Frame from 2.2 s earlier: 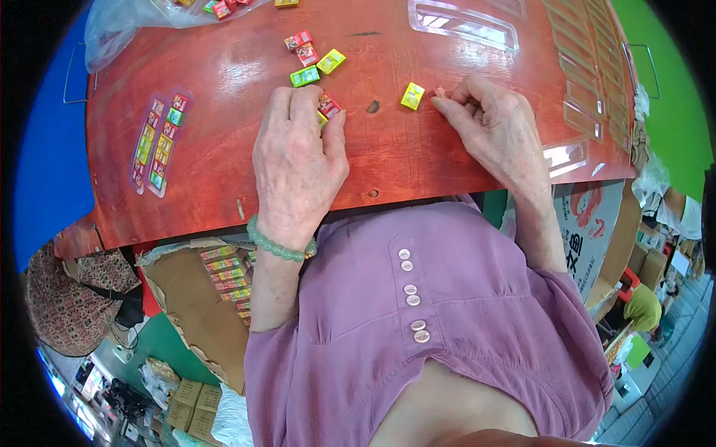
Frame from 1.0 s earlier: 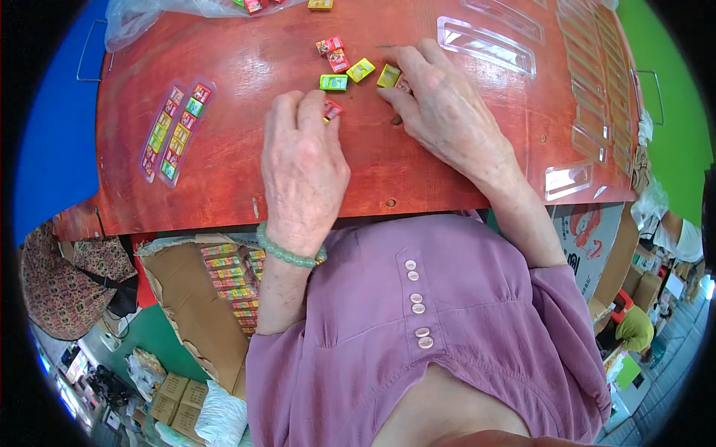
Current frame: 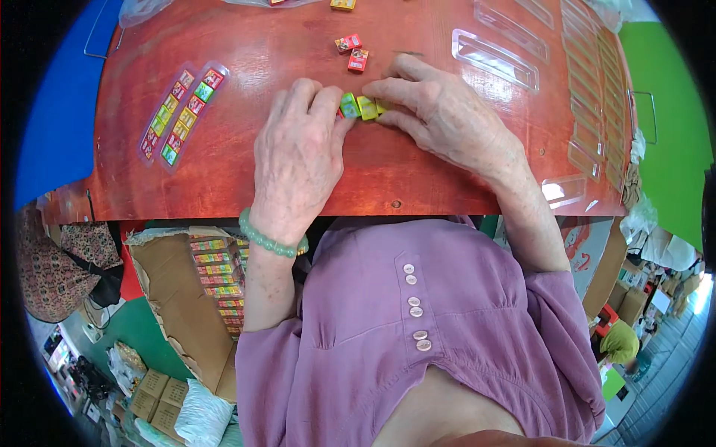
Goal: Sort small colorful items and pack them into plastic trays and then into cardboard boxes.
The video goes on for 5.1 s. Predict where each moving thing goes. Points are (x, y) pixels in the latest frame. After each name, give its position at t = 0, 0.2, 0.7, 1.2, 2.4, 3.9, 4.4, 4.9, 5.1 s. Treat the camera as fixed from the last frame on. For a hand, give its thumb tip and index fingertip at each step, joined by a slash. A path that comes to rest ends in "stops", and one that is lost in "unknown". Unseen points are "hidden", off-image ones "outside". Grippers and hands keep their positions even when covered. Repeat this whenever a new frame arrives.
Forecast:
clear plastic tray: (496, 59) (496, 59) (496, 59) (496, 59) (496, 59) (481, 64) (382, 116) (233, 134) (209, 129)
clear plastic tray: (562, 191) (562, 191) (562, 191) (562, 191) (562, 191) (562, 191) (541, 173) (506, 148) (483, 99)
small yellow box: (383, 107) (383, 100) (383, 100) (390, 99) (510, 65) hidden (395, 115) (245, 121) (219, 112)
small pink box: (405, 102) (404, 105) (407, 104) (410, 103) hidden hidden (410, 117) (257, 109) (230, 97)
small yellow box: (367, 107) (363, 105) (363, 105) (376, 109) (506, 61) hidden hidden (235, 134) (212, 125)
small green box: (349, 106) (348, 109) (324, 110) (342, 114) (490, 52) (459, 56) hidden hidden hidden
small red box: (358, 60) (358, 60) (341, 108) (362, 119) (496, 57) (470, 59) hidden hidden hidden
left hand: (341, 120)/(336, 99) (336, 121)/(336, 97) (317, 123)/(312, 101) (342, 136)/(335, 93) (478, 61)/(477, 44) (439, 91)/(447, 37) (361, 136)/(378, 98) (240, 151)/(228, 125) (218, 138)/(204, 115)
right hand: (382, 112)/(369, 89) (384, 75)/(384, 56) (349, 114)/(339, 92) (390, 132)/(386, 85) (495, 66)/(504, 51) (469, 97)/(486, 68) (528, 181)/(538, 166) (463, 172)/(471, 144) (432, 119)/(437, 89)

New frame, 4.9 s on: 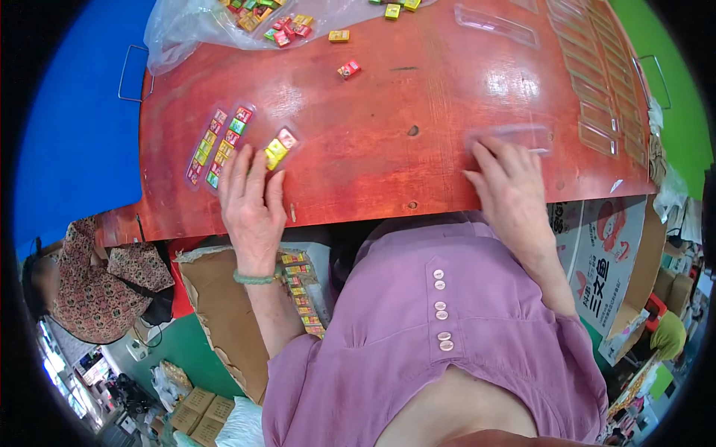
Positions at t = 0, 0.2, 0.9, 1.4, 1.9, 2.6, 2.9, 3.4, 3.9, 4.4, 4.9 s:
clear plastic tray: (268, 160) (248, 158) (240, 158) stops
clear plastic tray: (509, 141) (475, 99) (487, 89) stops
small yellow box: (277, 149) (254, 143) (250, 135) stops
small pink box: (286, 137) (263, 130) (256, 123) stops
small yellow box: (271, 160) (250, 154) (244, 147) stops
small red box: (349, 69) (349, 69) (349, 69) (349, 69) (353, 84) (379, 147) stops
small orange-yellow box: (339, 36) (339, 36) (339, 36) (339, 36) (347, 72) (360, 134) (366, 136) stops
small yellow box: hidden hidden hidden hidden (388, 82) (397, 108) (397, 108) (397, 108) (398, 109) (413, 144) (396, 149)
small red box: hidden hidden hidden hidden hidden (348, 122) (350, 125) (357, 129) (352, 143) stops
small yellow box: hidden hidden hidden hidden hidden (431, 98) (445, 87) (448, 82) stops
small green box: hidden hidden hidden hidden (351, 57) (366, 43) stops
left hand: (277, 174)/(263, 153) (256, 165)/(242, 146) (352, 53)/(332, 25) (316, 45)/(299, 27) (338, 82)/(335, 54) (354, 145)/(339, 112) (351, 148)/(343, 121) (343, 148)/(348, 119) (353, 159)/(339, 131) (341, 165)/(339, 130) (349, 157)/(351, 132)
right hand: (477, 172)/(479, 144) (440, 127)/(438, 98) (383, 15)/outside outside (369, 57)/(361, 49) (429, 108)/(420, 87) (456, 95)/(451, 78) (421, 96)/(410, 80) (411, 120)/(398, 102) (418, 154)/(415, 131) (384, 162)/(384, 127)

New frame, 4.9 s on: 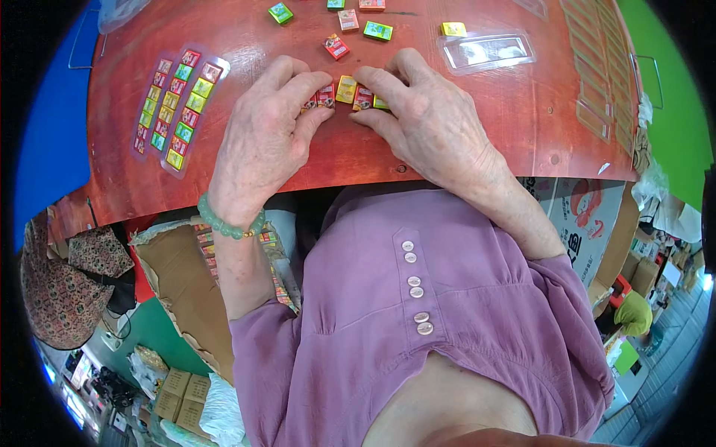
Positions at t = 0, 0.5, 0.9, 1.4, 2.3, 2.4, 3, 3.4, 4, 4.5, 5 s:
clear plastic tray: (488, 50) (488, 50) (488, 50) (488, 50) (488, 50) (488, 50) (488, 50) (488, 50) (488, 50) (468, 68) (332, 111)
small red box: (362, 98) (365, 105) (364, 106) (364, 103) (364, 101) (361, 104) (469, 64) (484, 48) (485, 50) (471, 69) hidden
small orange-yellow box: (346, 89) (347, 109) (348, 107) (347, 108) (350, 109) (352, 112) (474, 66) (485, 50) (486, 51) (466, 68) hidden
small yellow box: (380, 102) (383, 103) (382, 100) (382, 97) (381, 97) (378, 102) (481, 67) (494, 47) (496, 48) (483, 68) hidden
small green box: (378, 31) (378, 31) (378, 31) (380, 39) (416, 92) hidden hidden hidden (523, 47) (512, 65) (362, 84)
small pink box: (408, 32) (408, 32) (408, 32) (408, 32) (397, 95) (392, 102) hidden hidden (496, 47) (489, 69) hidden
small red box: (326, 95) (329, 107) (334, 114) (331, 118) hidden hidden hidden hidden (459, 54) (440, 69) hidden
left hand: (323, 110)/(327, 80) (330, 128)/(334, 87) (334, 129)/(332, 96) (340, 132)/(336, 90) (350, 125)/(351, 89) (349, 127)/(351, 92) (450, 82)/(454, 52) (473, 62)/(472, 37) (457, 94)/(455, 49) (443, 117)/(434, 66) (342, 137)/(325, 97)
right hand: (364, 117)/(367, 76) (367, 121)/(359, 84) (367, 121)/(358, 89) (378, 53)/(382, 31) (402, 108)/(389, 78) (396, 114)/(385, 84) (490, 77)/(485, 56) (502, 56)/(491, 35) (517, 61)/(514, 35) (503, 101)/(505, 71) (406, 131)/(390, 95)

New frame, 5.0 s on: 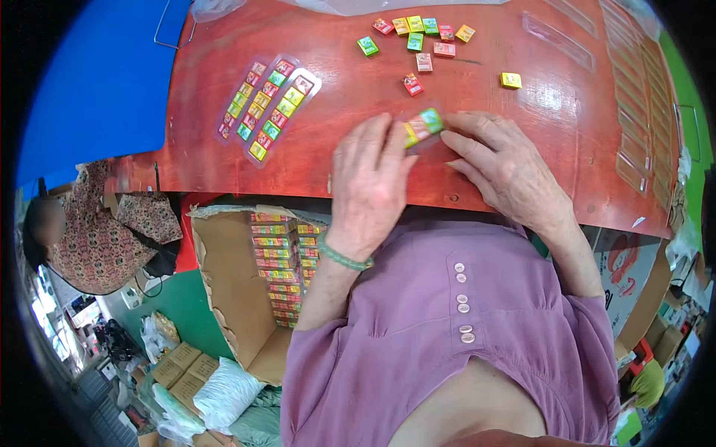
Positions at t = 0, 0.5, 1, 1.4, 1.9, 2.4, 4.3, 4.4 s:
clear plastic tray: (403, 137) (305, 121) (305, 127) stops
small green box: (431, 120) (329, 90) (326, 95) stops
small yellow box: (510, 80) (506, 78) (509, 87) (511, 94) (510, 98) (505, 92) hidden hidden
small pink box: (424, 63) (424, 63) (438, 81) (448, 96) (460, 114) (466, 111) (443, 124) (444, 123)
small pink box: (444, 49) (444, 49) (443, 52) (469, 125) stops
small orange-yellow box: (464, 34) (464, 34) (464, 34) (464, 34) (464, 34) (491, 86) (487, 129) (487, 129)
small green box: (415, 41) (415, 41) (449, 71) (475, 98) stops
small red box: (446, 34) (446, 34) (442, 37) (488, 71) stops
small orange-yellow box: (401, 26) (401, 26) (410, 34) (455, 64) stops
left hand: (407, 161)/(398, 125) (353, 103)/(346, 74) (432, 88)/(420, 44) (453, 139)/(462, 91) (458, 129)/(455, 97) (462, 119)/(457, 105) (436, 132)/(441, 103) (435, 128)/(439, 98)
right hand: (462, 165)/(453, 132) (499, 93)/(502, 74) (444, 73)/(447, 40) (512, 116)/(515, 78) (508, 111)/(512, 85) (491, 96)/(490, 72) (476, 119)/(488, 92) (474, 113)/(486, 86)

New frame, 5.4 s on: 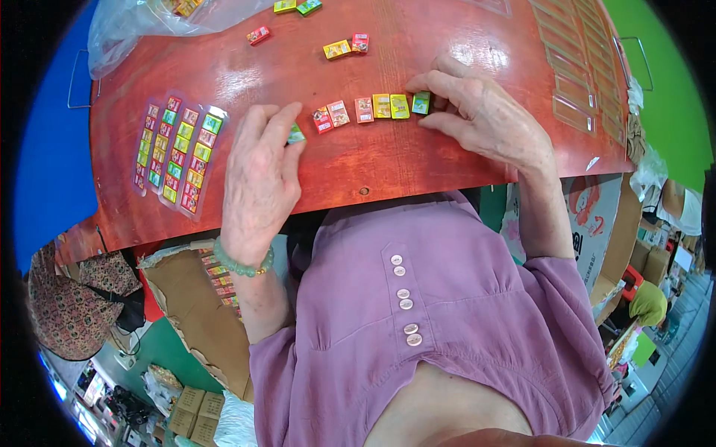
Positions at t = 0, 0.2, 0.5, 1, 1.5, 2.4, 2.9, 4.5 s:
clear plastic tray: outside outside outside outside outside outside outside (259, 143)
small yellow box: (399, 106) (400, 106) (398, 112) hidden hidden hidden (481, 4) hidden
small pink box: (364, 110) (364, 110) (363, 110) (363, 115) hidden hidden outside hidden
small orange-yellow box: (381, 106) (382, 107) (380, 109) (381, 114) hidden hidden outside hidden
small green box: (294, 134) (316, 130) (317, 131) hidden hidden hidden hidden hidden
left hand: (297, 145)/(298, 106) (329, 147)/(321, 102) (332, 137)/(329, 96) (339, 130)/(337, 104) (343, 130)/(343, 106) outside outside (271, 170)/(249, 141)
right hand: (429, 115)/(413, 88) (402, 133)/(388, 90) (379, 132)/(373, 90) (374, 131)/(372, 98) (371, 129)/(372, 104) outside (467, 9)/outside (301, 168)/(287, 145)

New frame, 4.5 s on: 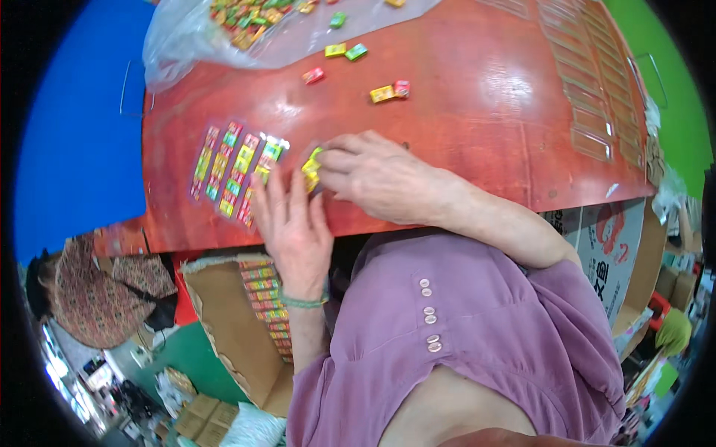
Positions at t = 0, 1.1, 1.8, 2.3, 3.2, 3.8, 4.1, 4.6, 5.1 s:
clear plastic tray: (223, 161) (223, 161) (223, 161) (223, 161) (223, 161) (219, 163) (227, 168) (199, 165) (209, 162)
clear plastic tray: (238, 175) (238, 175) (238, 175) (238, 175) (230, 180) (215, 165) (219, 170) (193, 167) (203, 166)
clear plastic tray: (260, 179) (260, 179) (260, 179) (250, 186) (232, 178) (217, 163) (221, 168) (193, 165) (204, 164)
clear plastic tray: (307, 177) (275, 209) (263, 202) (245, 187) (227, 180) (211, 164) (216, 170) (189, 166) (198, 168)
small yellow box: hidden (291, 184) (277, 173) (259, 159) (242, 151) (223, 133) (229, 143) (201, 139) hidden
small red box: hidden (267, 233) (259, 224) (242, 205) (227, 199) (211, 180) (217, 191) (188, 184) hidden
small pink box: hidden (273, 222) (264, 212) (246, 194) (230, 187) (214, 168) (221, 179) (191, 173) hidden
small pink box: hidden (279, 210) (268, 199) (250, 183) (235, 175) (217, 156) (224, 168) (194, 162) hidden
small orange-yellow box: hidden (285, 197) (272, 186) (255, 171) (238, 164) (220, 145) (226, 155) (197, 151) hidden
small green box: hidden (296, 171) (281, 160) (261, 146) hidden hidden hidden hidden hidden
small green box: hidden (262, 244) (254, 236) (237, 217) (221, 209) (206, 191) (212, 202) (182, 194) hidden
left hand: (316, 201)/(297, 174) (272, 252)/(252, 244) (265, 245)/(245, 238) (237, 226)/(204, 228) (223, 216)/(200, 214) (211, 195)/(200, 194) (213, 202)/(206, 200) (181, 195)/(179, 193) (191, 186)/(185, 186)
right hand: (344, 200)/(331, 180) (301, 163)/(313, 153) (288, 150)/(308, 141) (267, 146)/(273, 124) (243, 142)/(245, 121) (218, 129)/(234, 118) (221, 138)/(239, 123) (196, 145)/(213, 125) (233, 143)/(205, 139)

